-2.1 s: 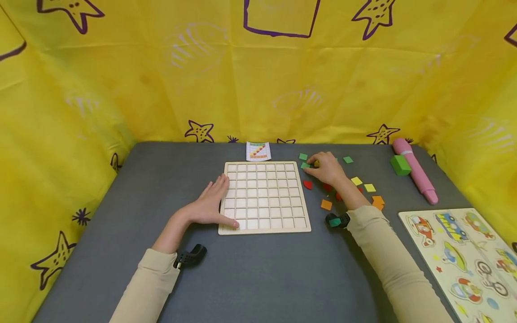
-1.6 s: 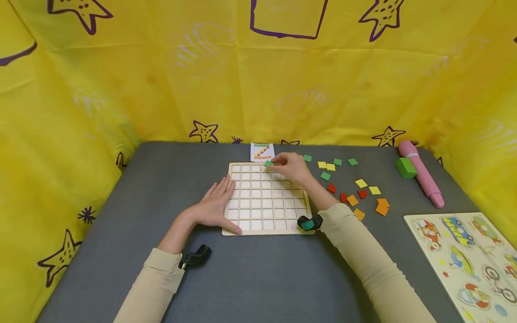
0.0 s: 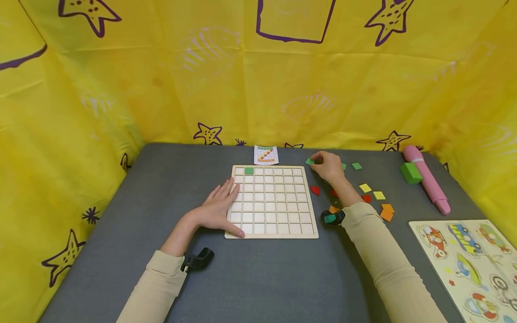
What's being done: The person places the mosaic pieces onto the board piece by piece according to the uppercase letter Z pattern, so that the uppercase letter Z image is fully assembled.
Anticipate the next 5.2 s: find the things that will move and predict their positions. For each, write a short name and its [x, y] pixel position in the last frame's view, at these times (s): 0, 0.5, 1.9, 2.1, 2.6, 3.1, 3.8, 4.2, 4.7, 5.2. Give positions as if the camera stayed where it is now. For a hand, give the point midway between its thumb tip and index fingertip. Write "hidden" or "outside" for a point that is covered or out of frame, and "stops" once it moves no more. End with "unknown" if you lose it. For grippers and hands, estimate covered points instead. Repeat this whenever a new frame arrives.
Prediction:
green square tile: [310, 161] [268, 167] [259, 171] stops
green square tile: [329, 180] [329, 180] [328, 179] [327, 179] [287, 175] [268, 170] stops
green square tile: [343, 166] [343, 166] [343, 166] [343, 166] [343, 166] [343, 166] [343, 166] [341, 164] [325, 159] [280, 170]
right hand: [309, 162] [267, 171] [327, 181] [328, 182] [288, 178] [269, 173] [309, 160] [339, 163] [324, 159] [279, 170]

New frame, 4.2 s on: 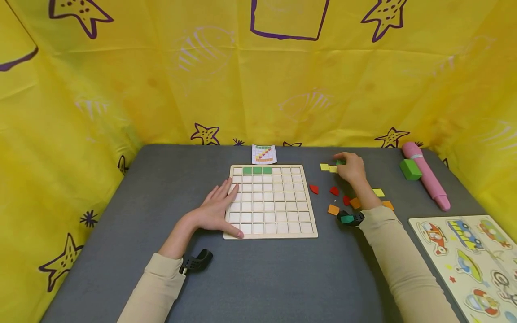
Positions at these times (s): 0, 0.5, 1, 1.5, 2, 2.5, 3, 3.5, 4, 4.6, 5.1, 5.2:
green square tile: [339, 162] [323, 158] [278, 170] stops
green square tile: [355, 163] [355, 163] [355, 163] [355, 163] [352, 163] [348, 163] [327, 160] [288, 168] stops
right hand: [337, 162] [322, 158] [277, 170] [280, 164] [335, 156] [349, 161] [326, 159] [284, 168] [288, 165] [319, 168] [313, 189] [314, 188]

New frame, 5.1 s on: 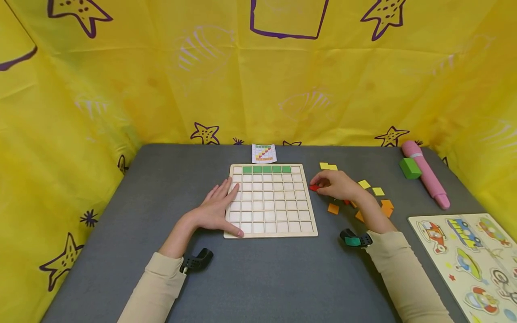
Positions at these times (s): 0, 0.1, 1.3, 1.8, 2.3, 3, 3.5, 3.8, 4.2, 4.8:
red quarter-circle tile: [313, 188] [314, 188] [287, 176] stops
yellow square tile: [324, 165] [324, 165] [324, 165] [323, 165] [322, 166] [289, 170] [277, 177] stops
right hand: [313, 188] [314, 187] [286, 176] [301, 167] [323, 167] [290, 175] [278, 179] [278, 178] [305, 180] [327, 192]

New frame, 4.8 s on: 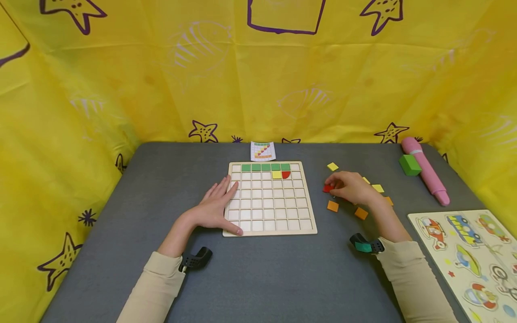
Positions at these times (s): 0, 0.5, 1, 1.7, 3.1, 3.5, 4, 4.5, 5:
red quarter-circle tile: [327, 188] [314, 183] [279, 184] stops
yellow square tile: [332, 166] [332, 166] [332, 166] [332, 166] [298, 173] [269, 184] stops
right hand: [327, 190] [311, 186] [278, 183] [291, 174] [297, 175] [268, 185] [274, 181] [332, 193] [338, 195]

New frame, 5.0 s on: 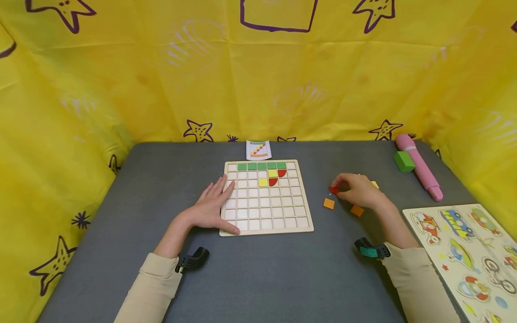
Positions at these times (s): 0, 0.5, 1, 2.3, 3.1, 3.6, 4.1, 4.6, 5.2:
red quarter-circle tile: [334, 189] [329, 186] [298, 189] [264, 191] stops
yellow square tile: [358, 178] [358, 178] [358, 178] [358, 178] [358, 178] [349, 177] [340, 176] [331, 177] [319, 176]
right hand: [334, 192] [329, 188] [296, 193] [264, 190] [283, 181] [344, 176] [340, 175] [332, 175] [318, 177]

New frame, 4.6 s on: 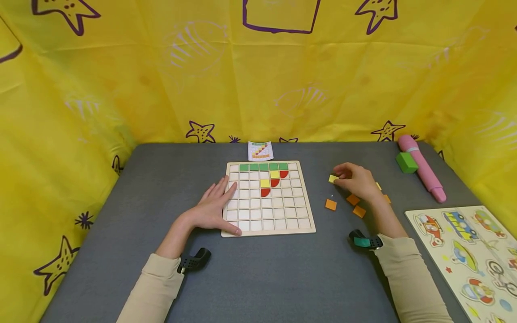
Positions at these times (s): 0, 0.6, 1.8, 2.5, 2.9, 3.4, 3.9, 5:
yellow square tile: [333, 179] [321, 177] [254, 192] stops
red quarter-circle tile: [363, 190] [363, 190] [363, 190] [363, 190] [362, 190] [362, 190] [353, 189] [340, 183]
right hand: [334, 177] [320, 178] [254, 194] [290, 186] [332, 184] [359, 185] [353, 186] [340, 186]

